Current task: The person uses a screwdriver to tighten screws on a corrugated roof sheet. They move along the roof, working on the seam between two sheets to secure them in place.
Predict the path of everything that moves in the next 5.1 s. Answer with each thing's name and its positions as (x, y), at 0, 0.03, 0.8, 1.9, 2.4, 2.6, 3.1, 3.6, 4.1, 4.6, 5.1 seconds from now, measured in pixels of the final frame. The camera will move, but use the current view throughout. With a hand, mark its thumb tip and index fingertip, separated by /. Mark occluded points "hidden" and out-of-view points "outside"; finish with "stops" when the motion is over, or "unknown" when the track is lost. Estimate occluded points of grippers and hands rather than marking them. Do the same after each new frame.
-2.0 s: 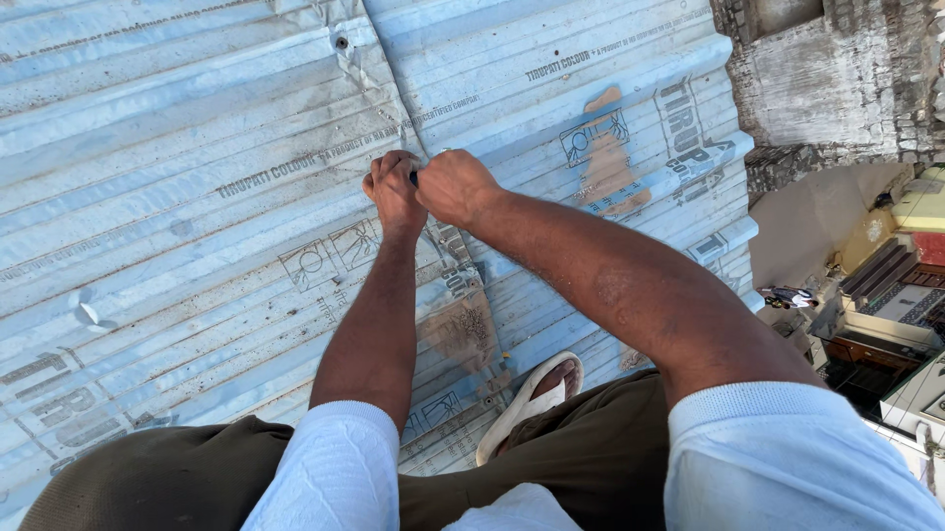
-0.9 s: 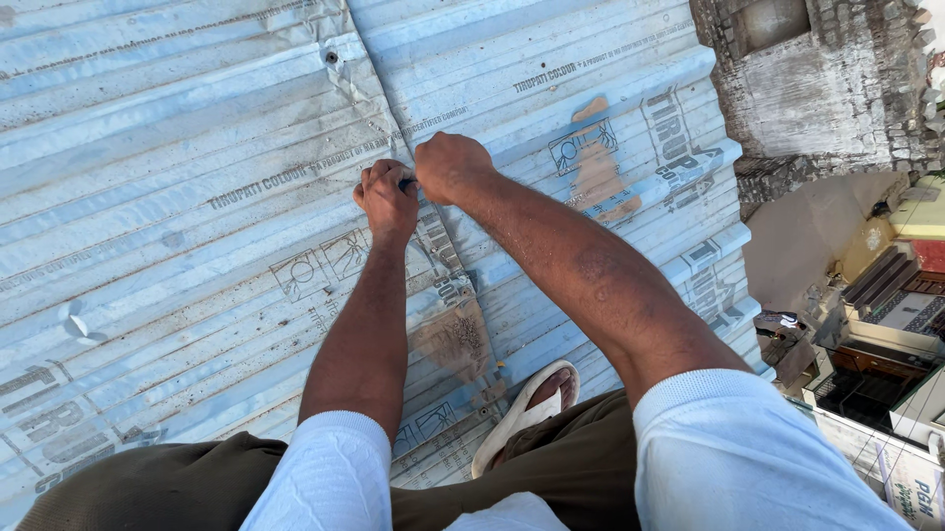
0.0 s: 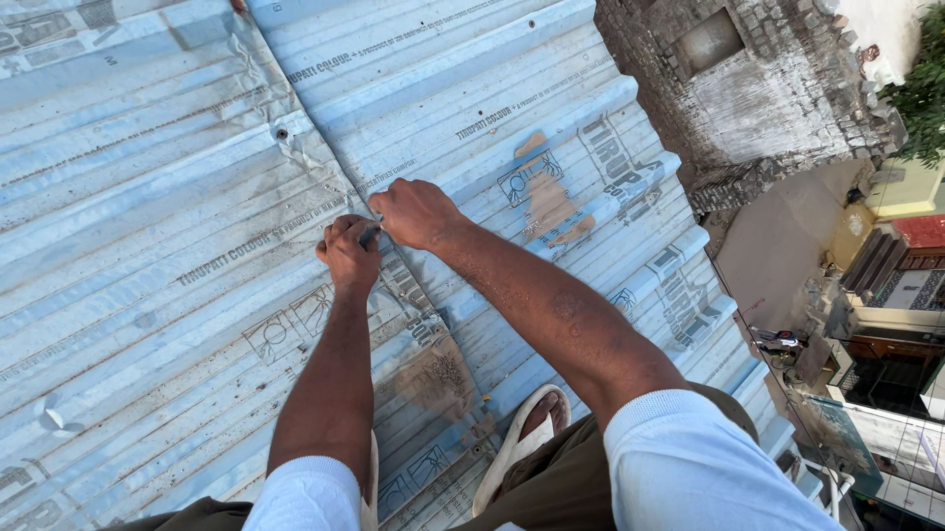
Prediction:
black-handled screwdriver: (380, 224) (380, 220) (385, 226) (386, 225) (396, 216) (402, 211) (396, 210) (377, 223) (365, 237) (391, 219) (414, 197)
right hand: (382, 228)/(384, 211) (380, 223)/(384, 206) (375, 232)/(384, 210) (369, 228)/(386, 211) (376, 219)/(388, 207) (381, 220)/(399, 203) (384, 214)/(393, 194) (369, 232)/(370, 210) (363, 243)/(357, 223) (390, 214)/(383, 189) (431, 178)/(433, 149)

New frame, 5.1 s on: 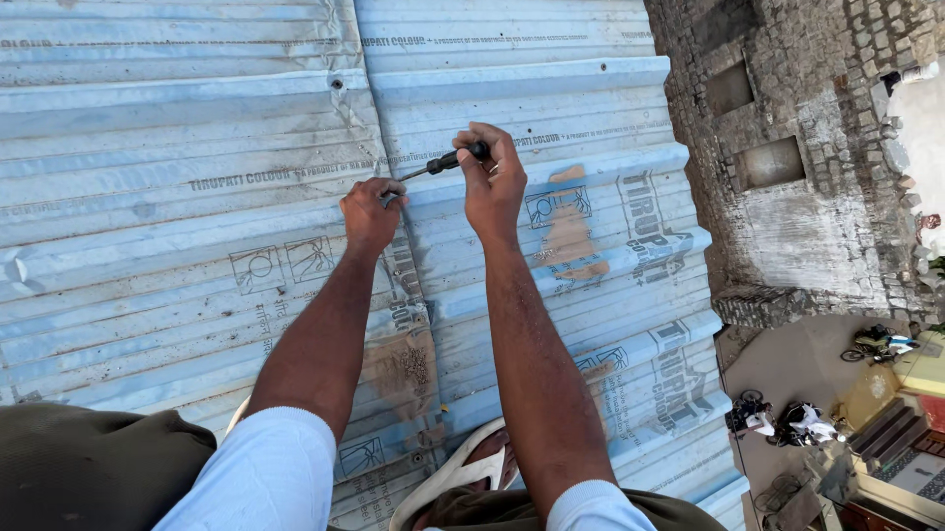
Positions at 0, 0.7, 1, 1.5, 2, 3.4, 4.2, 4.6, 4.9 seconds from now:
black-handled screwdriver: (440, 164) (483, 248) (457, 281) (467, 272) (477, 262) (489, 213) (439, 218) (456, 203) (438, 210)
small dark metal socket bit: (388, 196) (407, 247) (400, 250) (422, 239) (375, 223) (418, 247) (402, 205) (421, 205) (411, 200)
left hand: (404, 201)/(401, 192) (412, 254)/(414, 243) (403, 252)/(403, 246) (423, 242)/(421, 234) (383, 223)/(382, 223) (428, 243)/(425, 244) (416, 198)/(419, 213) (428, 212)/(436, 201) (424, 210)/(425, 195)
right hand: (462, 151)/(473, 123) (518, 213)/(512, 199) (483, 253)/(482, 254) (421, 282)/(439, 267) (476, 264)/(481, 260) (495, 216)/(502, 219) (424, 220)/(436, 221) (437, 212)/(442, 212) (425, 221)/(420, 216)

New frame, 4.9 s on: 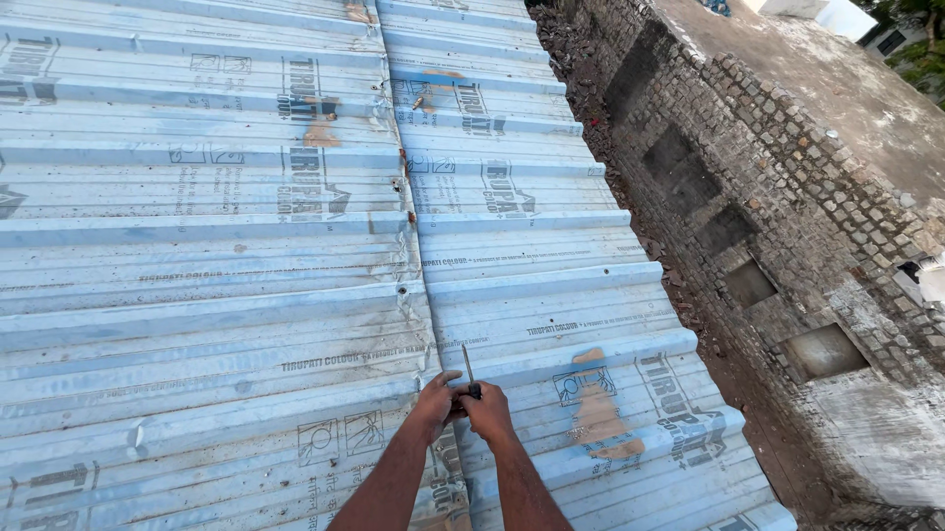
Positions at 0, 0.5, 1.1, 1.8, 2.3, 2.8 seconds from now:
black-handled screwdriver: (472, 385) (495, 391) (496, 381) (497, 398) (498, 368) (350, 416)
left hand: (460, 387)/(462, 374) (442, 373)/(447, 366) (473, 397)/(475, 389) (453, 388)/(450, 388) (469, 377)/(476, 379) (430, 387)/(383, 477)
right hand: (462, 394)/(457, 391) (484, 397)/(483, 400) (481, 383)/(479, 388) (484, 399)/(482, 406) (486, 370)/(488, 362) (684, 462)/(649, 452)

